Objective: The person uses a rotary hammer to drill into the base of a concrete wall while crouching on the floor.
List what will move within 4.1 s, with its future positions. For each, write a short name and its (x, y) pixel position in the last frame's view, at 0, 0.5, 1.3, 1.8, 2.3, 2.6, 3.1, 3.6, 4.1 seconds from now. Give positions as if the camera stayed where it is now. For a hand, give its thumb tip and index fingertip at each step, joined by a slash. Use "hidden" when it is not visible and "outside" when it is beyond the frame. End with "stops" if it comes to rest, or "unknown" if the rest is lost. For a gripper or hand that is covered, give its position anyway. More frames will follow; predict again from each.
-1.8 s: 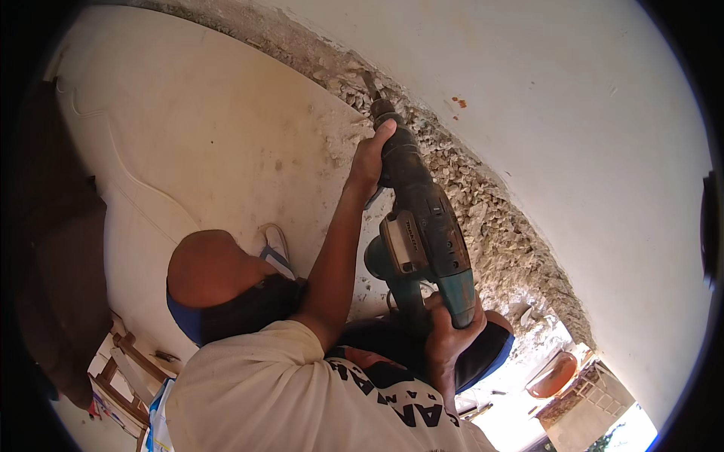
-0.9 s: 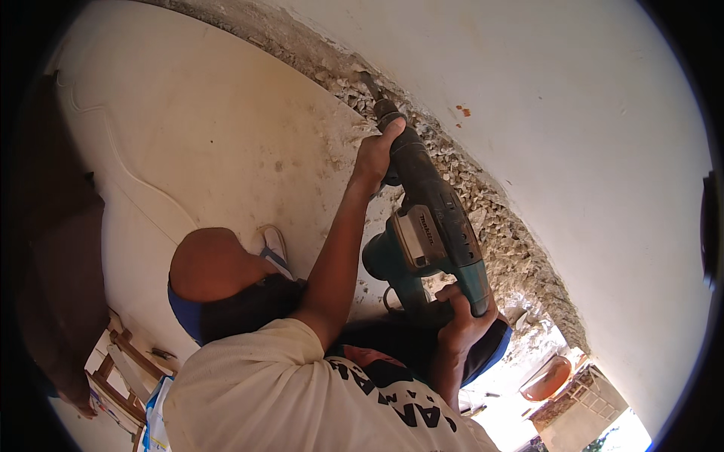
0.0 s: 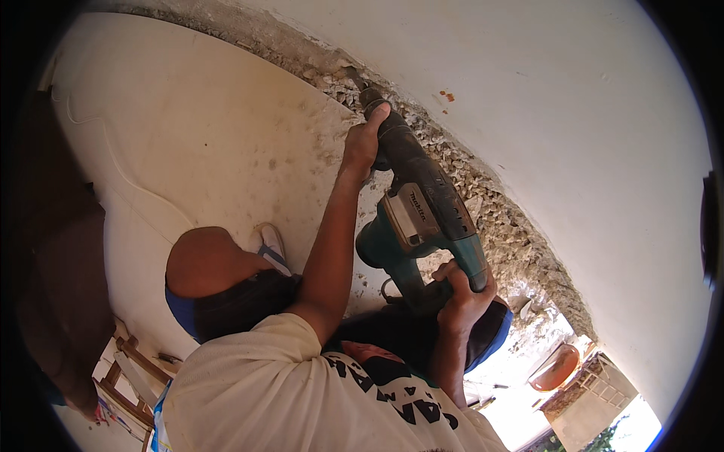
teal and black rotary hammer: (427, 199) (395, 211) (397, 244) (396, 265) (389, 261) (393, 251) (397, 237) (398, 246) (386, 223)
left hand: (382, 107)/(392, 131) (364, 109)/(380, 122) (379, 142)/(388, 152) (388, 156)/(403, 166) (382, 157)/(400, 165) (380, 154)/(397, 161) (384, 149)/(397, 159) (378, 147)/(391, 155) (354, 123)/(373, 132)
right hand: (453, 271)/(451, 265) (411, 276)/(416, 274) (402, 317)/(407, 314) (382, 353)/(393, 345) (367, 355)/(385, 344) (374, 338)/(394, 329) (390, 318)/(402, 312) (392, 334)/(400, 327) (391, 316)/(403, 311)

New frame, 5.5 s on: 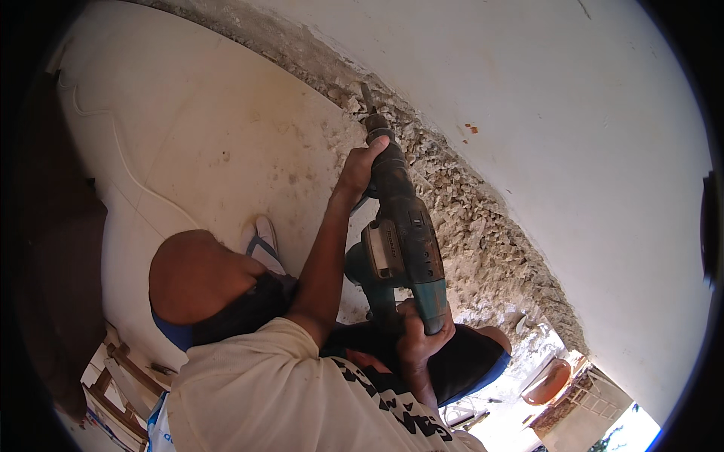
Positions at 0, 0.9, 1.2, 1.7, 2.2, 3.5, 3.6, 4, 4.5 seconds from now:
teal and black rotary hammer: (403, 224) (406, 213) (410, 206) (410, 204) (412, 201) (379, 194) (383, 200) (385, 228) (389, 238)
left hand: (382, 134)/(394, 157) (378, 126)/(388, 149) (383, 131)/(391, 154) (381, 121)/(390, 147) (382, 118)/(385, 148) (357, 114)/(371, 132) (363, 119)/(372, 140) (367, 137)/(380, 156) (379, 143)/(392, 158)
right hand: (416, 306)/(417, 302) (415, 297)/(419, 292) (427, 293)/(427, 287) (433, 282)/(428, 276) (441, 270)/(430, 270) (385, 270)/(389, 264) (389, 275)/(391, 269) (390, 312)/(393, 306) (386, 328)/(392, 319)

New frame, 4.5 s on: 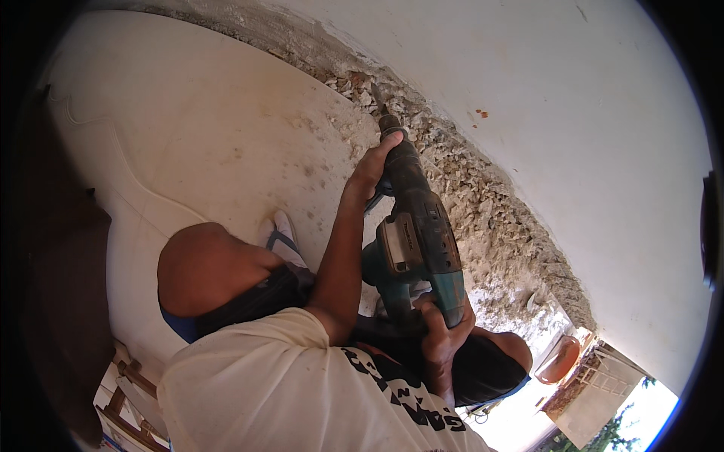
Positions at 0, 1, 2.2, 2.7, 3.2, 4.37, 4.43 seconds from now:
teal and black rotary hammer: (417, 221) (419, 226) (410, 204) (410, 193) (410, 185) (420, 219) (422, 224)
left hand: (397, 134)/(407, 150) (398, 139)/(408, 157) (388, 127)/(396, 145) (384, 122)/(392, 143) (385, 116)/(390, 141) (383, 131)/(403, 144) (388, 134)/(406, 148)
right hand: (427, 304)/(431, 296) (429, 310)/(432, 299) (427, 276)/(427, 270) (433, 265)/(430, 258) (446, 252)/(441, 246) (430, 311)/(441, 304) (430, 316)/(441, 309)

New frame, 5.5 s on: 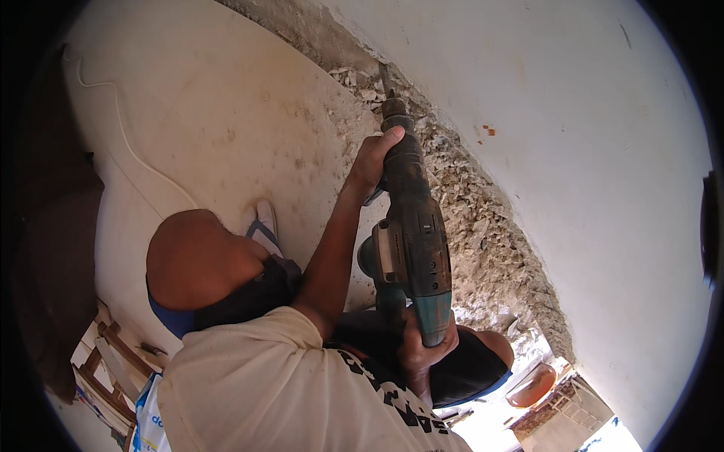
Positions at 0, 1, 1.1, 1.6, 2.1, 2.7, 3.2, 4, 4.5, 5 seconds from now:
teal and black rotary hammer: (412, 223) (426, 211) (424, 204) (417, 195) (413, 185) (406, 222) (410, 217) (417, 201) (416, 196) (421, 195)
left hand: (398, 127)/(410, 149) (407, 117)/(407, 144) (403, 113)/(404, 141) (393, 113)/(392, 141) (388, 109)/(394, 133) (391, 124)/(403, 149) (399, 126)/(398, 152) (405, 117)/(392, 147) (396, 110)/(391, 140) (402, 110)/(394, 139)
right hand: (418, 318)/(426, 312) (443, 293)/(437, 290) (442, 287)/(441, 281) (436, 271)/(428, 272) (432, 264)/(430, 258) (410, 309)/(417, 300) (413, 304)/(415, 295) (434, 286)/(429, 281) (435, 276)/(432, 270) (438, 276)/(437, 273)

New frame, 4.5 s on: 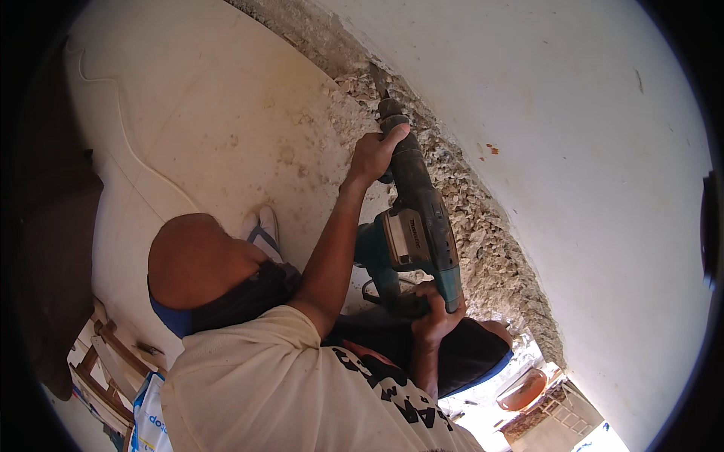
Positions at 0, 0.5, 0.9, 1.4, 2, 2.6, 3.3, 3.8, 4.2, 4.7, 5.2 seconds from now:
teal and black rotary hammer: (417, 214) (423, 212) (420, 203) (421, 206) (416, 193) (415, 189) (412, 179) (417, 178) (418, 182) (414, 174) (411, 177)
left hand: (402, 127)/(395, 155) (407, 127)/(397, 154) (400, 125)/(398, 153) (400, 111)/(396, 141) (388, 103)/(388, 128) (389, 103)/(391, 131) (387, 104)/(386, 131) (388, 101)/(387, 127) (389, 103)/(385, 128) (386, 97)/(388, 125) (382, 94)/(385, 118)
right hand: (433, 292)/(431, 286) (436, 291)/(435, 289) (441, 287)/(432, 288) (440, 281)/(431, 282) (439, 256)/(433, 254) (436, 260)/(433, 254) (433, 257)/(430, 251) (437, 252)/(436, 247) (434, 249)/(434, 246) (435, 245)/(433, 242) (432, 239)/(431, 238)

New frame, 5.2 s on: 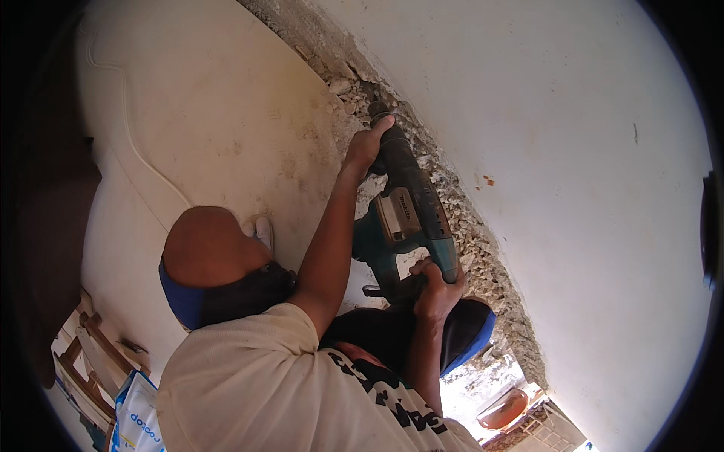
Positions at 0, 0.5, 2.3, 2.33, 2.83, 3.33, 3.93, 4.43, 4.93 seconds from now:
teal and black rotary hammer: (409, 197) (391, 192) (355, 225) (354, 226) (372, 229) (378, 217) (387, 204) (394, 200) (390, 199)
left hand: (387, 112)/(387, 136) (375, 113)/(385, 129) (350, 128)/(375, 147) (350, 128)/(375, 146) (365, 129)/(382, 140) (368, 123)/(384, 133) (373, 114)/(387, 129) stops
right hand: (427, 258)/(425, 257) (400, 261)/(403, 257) (318, 326)/(350, 307) (321, 325)/(353, 307) (348, 320)/(380, 304) (358, 313)/(392, 297) (378, 294)/(399, 293) (394, 288)/(402, 281) (386, 279)/(394, 277)

